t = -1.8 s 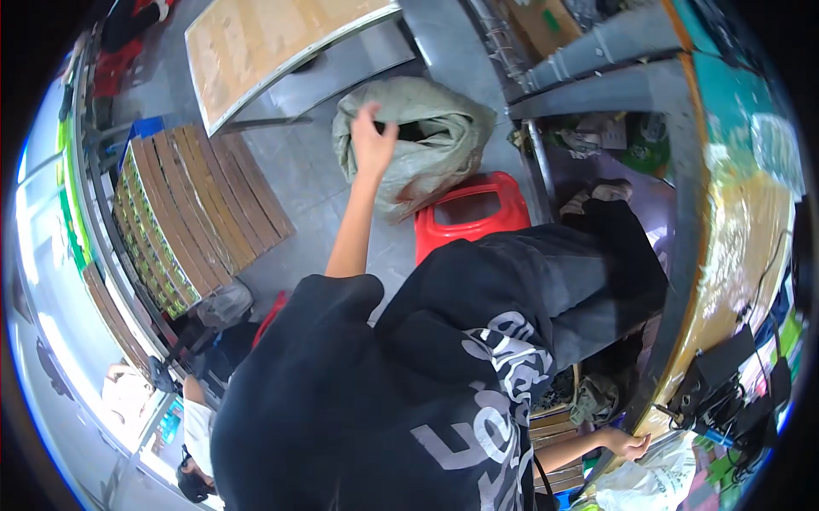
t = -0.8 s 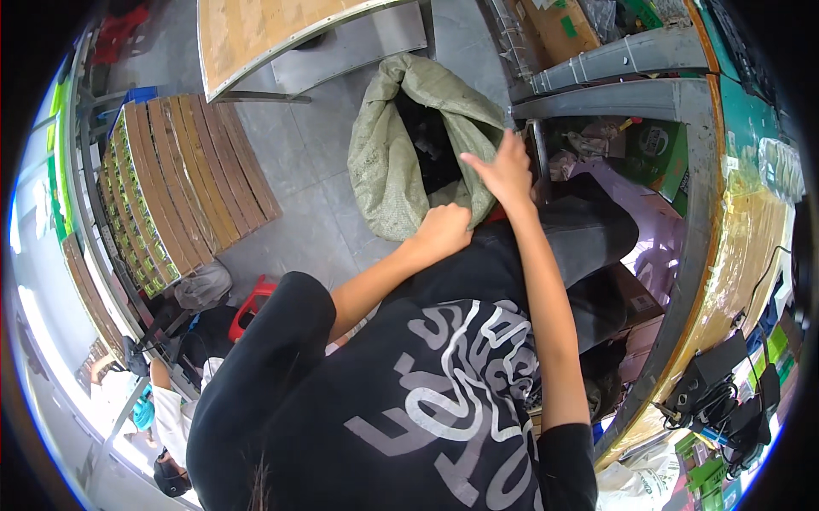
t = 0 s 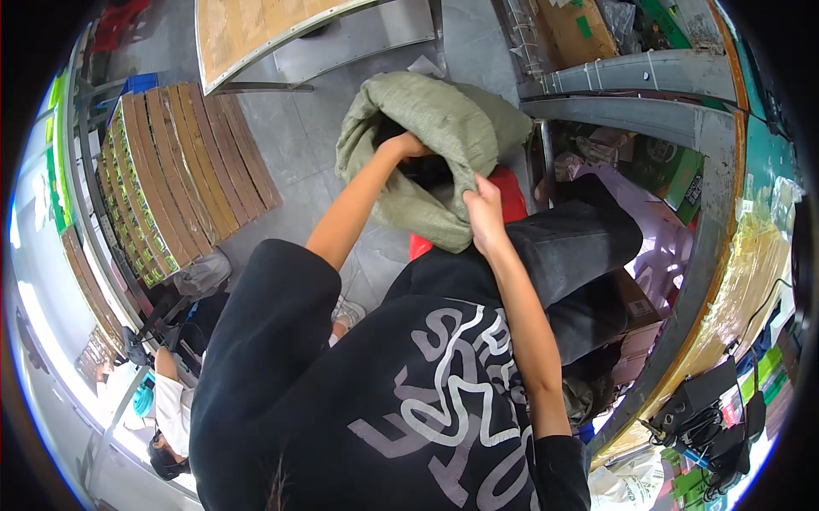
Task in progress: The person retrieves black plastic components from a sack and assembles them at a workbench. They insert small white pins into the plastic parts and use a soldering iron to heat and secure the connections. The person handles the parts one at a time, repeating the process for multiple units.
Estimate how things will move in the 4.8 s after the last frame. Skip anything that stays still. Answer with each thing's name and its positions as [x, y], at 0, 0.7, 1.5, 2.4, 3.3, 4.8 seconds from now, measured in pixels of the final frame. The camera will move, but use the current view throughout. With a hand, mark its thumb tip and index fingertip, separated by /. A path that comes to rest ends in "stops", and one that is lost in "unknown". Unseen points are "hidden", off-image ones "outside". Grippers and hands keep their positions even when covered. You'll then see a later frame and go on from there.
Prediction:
green woven sack: [429, 151] [440, 180] [460, 185] [472, 178] [491, 209] [468, 177]
small bunch of black plastic plates: hidden hidden hidden hidden [781, 348] [756, 300]
left hand: [444, 151]/[437, 140] [457, 198]/[454, 170] [470, 195]/[469, 165] [426, 162]/[459, 135] [742, 345]/[785, 280] [478, 185]/[477, 168]
right hand: [463, 195]/[454, 175] [464, 261]/[452, 227] [482, 267]/[479, 233] [489, 239]/[486, 213] [493, 232]/[489, 213] [501, 264]/[500, 233]

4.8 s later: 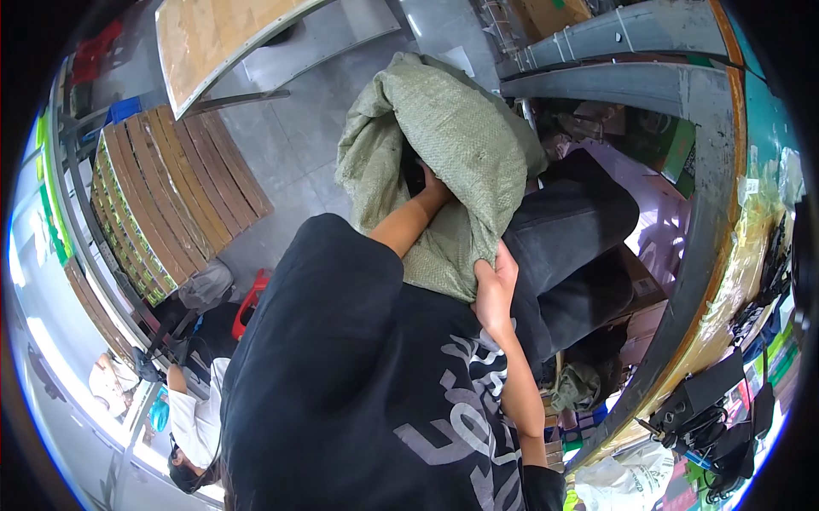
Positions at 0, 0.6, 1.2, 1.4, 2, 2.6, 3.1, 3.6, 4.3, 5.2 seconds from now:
green woven sack: [435, 172] [437, 172] [437, 172] [439, 170] [441, 178] [452, 177] [459, 181] [454, 180] [430, 198] [456, 209]
bunch of black plastic plates: hidden hidden hidden hidden hidden [440, 161] [401, 145] [363, 119] [534, 144] [770, 328]
left hand: [462, 173]/[459, 155] [466, 179]/[464, 162] [464, 177]/[464, 161] [463, 176]/[464, 160] [447, 175]/[457, 152] [433, 152]/[461, 136] [371, 158]/[401, 134] [366, 129]/[361, 110] [406, 182]/[474, 86] [780, 340]/[797, 281]
right hand: [477, 262]/[473, 229] [480, 261]/[477, 226] [480, 261]/[479, 226] [481, 258]/[481, 221] [481, 248]/[479, 216] [474, 237]/[468, 206] [482, 225]/[479, 194] [480, 221]/[478, 191] [468, 209]/[465, 186] [471, 215]/[468, 186]

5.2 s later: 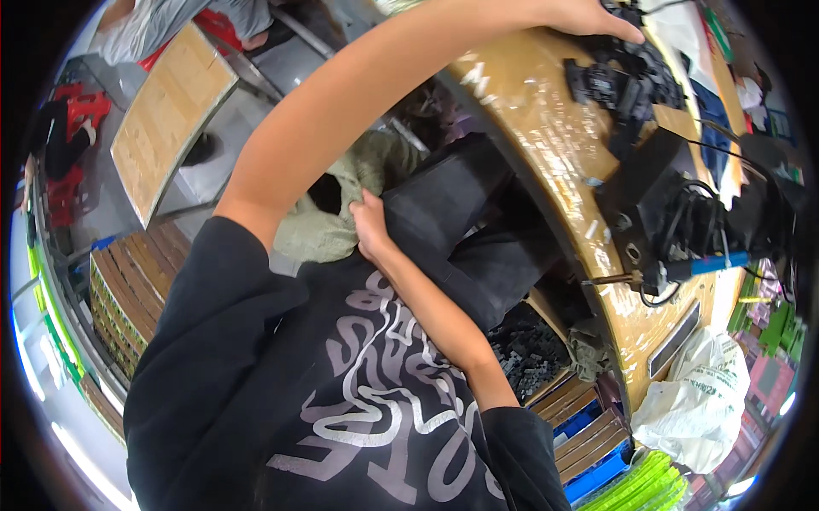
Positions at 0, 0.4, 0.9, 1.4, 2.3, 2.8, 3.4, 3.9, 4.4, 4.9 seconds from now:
green woven sack: [335, 211] [318, 207] [282, 176] [264, 196] [273, 197] [274, 194] [278, 190] [281, 175] [283, 185] [305, 175]
bunch of black plastic plates: [636, 57] [580, 19] stops
bunch of black plastic plates: hidden hidden hidden hidden hidden hidden hidden hidden [283, 209] [291, 184]
left hand: [630, 32]/outside [301, 153]/[322, 150] [337, 183]/[332, 178] [331, 187]/[324, 185] [320, 185]/[310, 187] [314, 185]/[304, 190] [310, 186]/[299, 193] [291, 180]/[280, 191] [279, 195]/[268, 210] [286, 173]/[286, 181]
right hand: [347, 209]/[338, 190] [354, 210]/[344, 190] [300, 238]/[284, 227] [277, 278]/[265, 266] [290, 283]/[279, 267] [294, 273]/[286, 259] [294, 267]/[286, 249] [284, 206]/[276, 192] [301, 182]/[291, 168] [346, 156]/[348, 150]

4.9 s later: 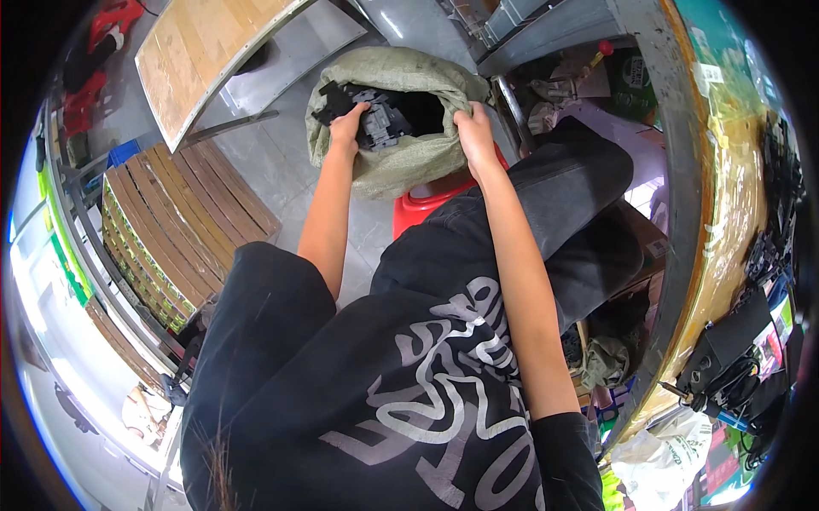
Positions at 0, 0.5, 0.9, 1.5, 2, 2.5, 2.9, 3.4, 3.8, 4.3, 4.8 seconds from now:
green woven sack: [397, 121] [402, 128] [410, 130] [450, 149] [494, 173] stops
bunch of black plastic plates: [365, 115] [327, 111] [332, 144] [361, 139] [787, 218] [766, 141] hidden [768, 138] [768, 138] [768, 138] hidden
black plastic chassis plate: hidden hidden hidden hidden hidden hidden hidden hidden hidden [680, 417] [578, 438]
small silver-white metal clip: hidden hidden hidden hidden hidden hidden hidden hidden hidden [641, 434] [601, 424]
left hand: [364, 105]/[361, 111] [318, 105]/[326, 107] [329, 143]/[333, 144] [319, 209]/[340, 181] unknown
right hand: [457, 116]/[457, 107] [452, 150]/[459, 122] [461, 135]/[474, 119] [464, 151]/[478, 131] [523, 249]/[533, 233] [585, 354]/[592, 339] [676, 413]/[682, 404] [708, 378]/[709, 377] [715, 370]/[714, 371] [640, 433]/[649, 431] [604, 427]/[606, 423]

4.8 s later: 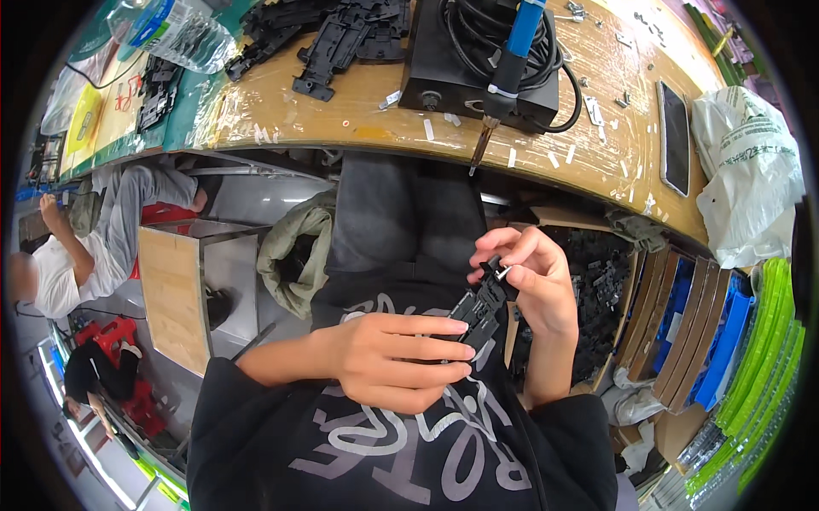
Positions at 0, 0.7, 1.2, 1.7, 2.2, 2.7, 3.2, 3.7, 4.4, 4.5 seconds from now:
black plastic chassis plate: [476, 313] [426, 298] [434, 302] [444, 297] [442, 293] [445, 299] [445, 297] [453, 297] stops
small silver-white metal clip: [503, 272] [516, 281] [505, 273] [505, 263] [500, 254] [503, 262] [504, 261] [514, 259] [521, 265] [520, 265]
left hand: [439, 380]/[433, 378] [471, 260]/[498, 289] [471, 263]/[502, 290] [475, 267]/[508, 284] [474, 262]/[501, 277] [477, 268]/[501, 282] [477, 271]/[509, 279] [486, 266]/[519, 272] [488, 263]/[514, 281] [489, 263]/[514, 282]
right hand: [511, 271]/[513, 264] [513, 296]/[532, 274] [504, 281]/[523, 265] [504, 267]/[521, 256] [502, 258]/[519, 249] [506, 265]/[523, 257] [505, 267]/[523, 256] [516, 266]/[534, 254] [527, 269]/[536, 254] [525, 267]/[534, 253]

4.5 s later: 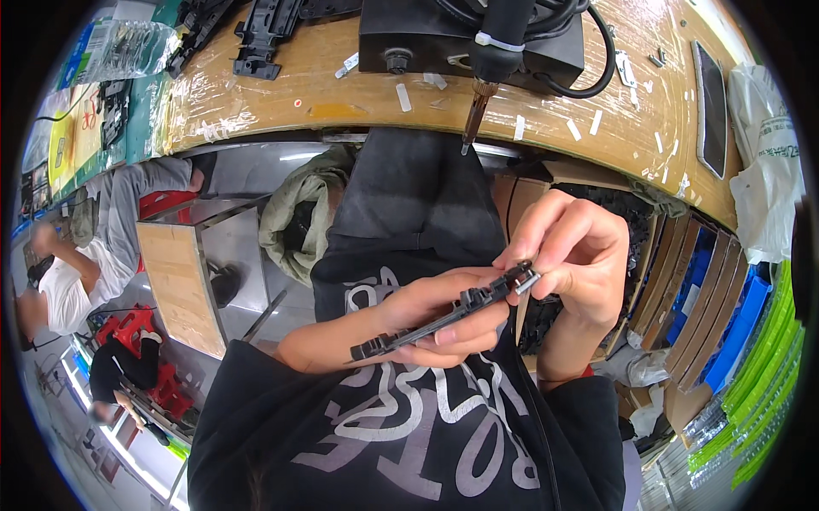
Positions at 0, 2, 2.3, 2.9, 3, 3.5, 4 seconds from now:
black plastic chassis plate: [443, 314] [450, 309] [453, 318] [444, 243] [441, 237] [444, 236] [444, 228]
small silver-white metal clip: [526, 282] [528, 264] [527, 272] [471, 164] [464, 157] [468, 154] [467, 146]
left hand: [490, 268]/[518, 299] [492, 267]/[526, 289] [490, 274]/[527, 293] [453, 194]/[451, 187] [448, 186]/[446, 179] [452, 184]/[450, 177] [452, 179]/[450, 170]
right hand: [532, 287]/[546, 265] [527, 265]/[550, 255] [523, 278]/[546, 264] [467, 242]/[471, 218] [466, 232]/[469, 209] [469, 232]/[473, 209] [469, 220]/[470, 199]

